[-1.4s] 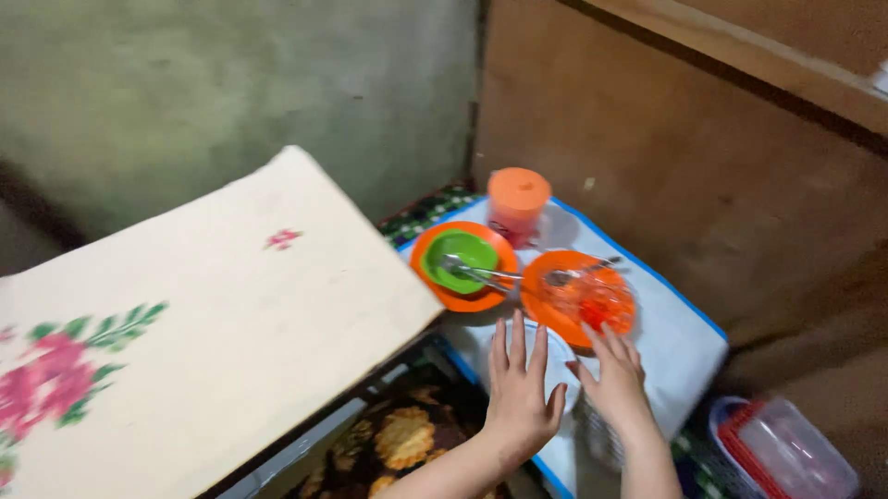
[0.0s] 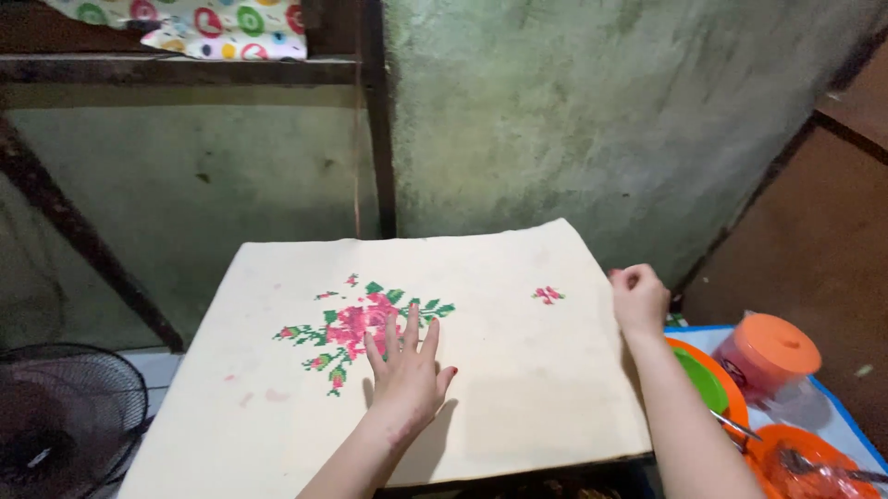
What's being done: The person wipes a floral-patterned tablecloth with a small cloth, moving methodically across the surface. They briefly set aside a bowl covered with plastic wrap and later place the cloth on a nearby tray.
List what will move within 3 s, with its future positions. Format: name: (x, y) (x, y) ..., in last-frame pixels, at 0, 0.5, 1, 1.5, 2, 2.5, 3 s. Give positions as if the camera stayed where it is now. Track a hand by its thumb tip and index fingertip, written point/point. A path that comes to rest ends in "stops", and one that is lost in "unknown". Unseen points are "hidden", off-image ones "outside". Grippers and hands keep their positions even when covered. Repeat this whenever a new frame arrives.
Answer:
left hand: (451, 369)/(433, 323) (412, 353)/(389, 323) (362, 366)/(345, 340) (406, 398)/(393, 360) (393, 403)/(372, 365) stops
right hand: (614, 277)/(627, 272) (496, 338)/(496, 307) (564, 328)/(589, 315) (445, 407)/(451, 360) (487, 391)/(503, 350) stops

